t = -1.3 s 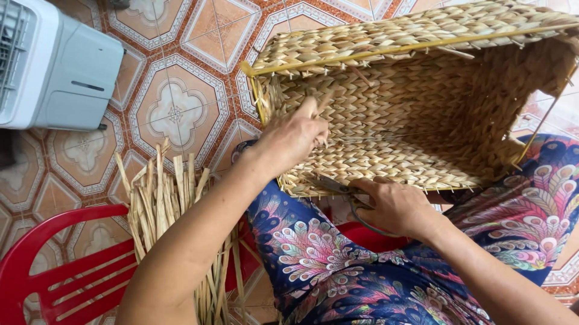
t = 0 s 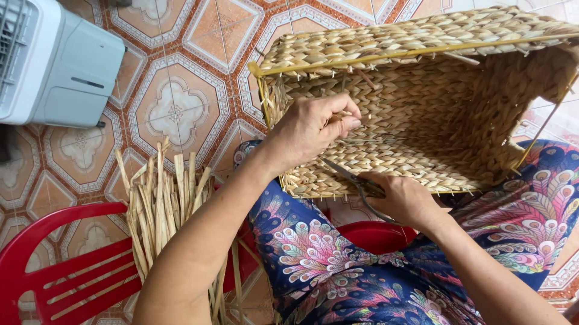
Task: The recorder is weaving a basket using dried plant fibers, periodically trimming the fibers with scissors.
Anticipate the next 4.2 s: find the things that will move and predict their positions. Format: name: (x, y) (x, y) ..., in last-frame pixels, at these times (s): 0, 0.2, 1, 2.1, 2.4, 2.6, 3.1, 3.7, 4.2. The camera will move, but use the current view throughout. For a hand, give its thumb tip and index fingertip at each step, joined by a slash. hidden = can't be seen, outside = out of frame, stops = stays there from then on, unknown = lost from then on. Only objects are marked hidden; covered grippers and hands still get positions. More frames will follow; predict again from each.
woven rectangular basket: (416, 107) (417, 107) (420, 113) (418, 118) (415, 115) (416, 111) (414, 109) (397, 112) (397, 112)
gray-handled scissors: (358, 184) (357, 182) (351, 170) (340, 169) (341, 165) (356, 175) (338, 190) (368, 189) (388, 193)
long dried fiber strand: hidden hidden hidden hidden hidden hidden (331, 144) (344, 160) (396, 132)
left hand: (359, 125)/(355, 122) (345, 147)/(343, 150) (311, 149)/(311, 145) (311, 146)/(311, 145) (319, 139)/(318, 138) (319, 143)/(319, 143) (321, 144)/(319, 145) (325, 144)/(328, 140) (295, 144)/(297, 140)
right hand: (364, 197)/(363, 171) (362, 196)/(360, 170) (356, 185)/(353, 163) (338, 185)/(335, 161) (345, 182)/(344, 159) (360, 194)/(357, 166) (339, 207)/(341, 183) (362, 202)/(361, 180) (384, 206)/(380, 186)

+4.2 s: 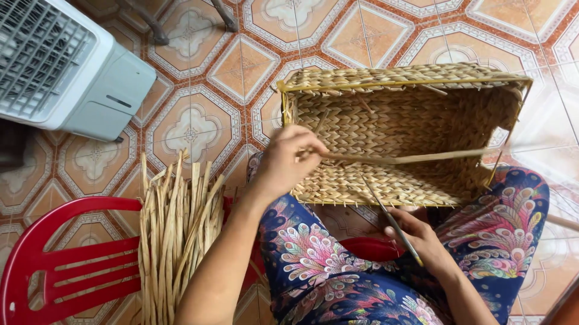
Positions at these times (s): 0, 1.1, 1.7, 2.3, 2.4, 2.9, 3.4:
woven rectangular basket: (400, 134) (391, 133) (414, 119) (360, 111) (357, 121) (365, 127) (359, 131)
gray-handled scissors: (391, 220) (417, 206) (506, 121) (450, 77) (448, 80) (469, 133) (451, 151)
long dried fiber strand: (403, 160) (188, 241) stops
left hand: (316, 160)/(318, 157) (352, 94)/(342, 56) (323, 115)/(321, 115) (312, 195)/(307, 193) (324, 208)/(317, 206) (307, 199)/(300, 198) (316, 186)/(310, 182)
right hand: (386, 231)/(384, 214) (407, 220)/(417, 195) (487, 137)/(497, 118) (443, 96)/(444, 67) (443, 99)/(438, 76) (459, 149)/(462, 124) (448, 160)/(442, 148)

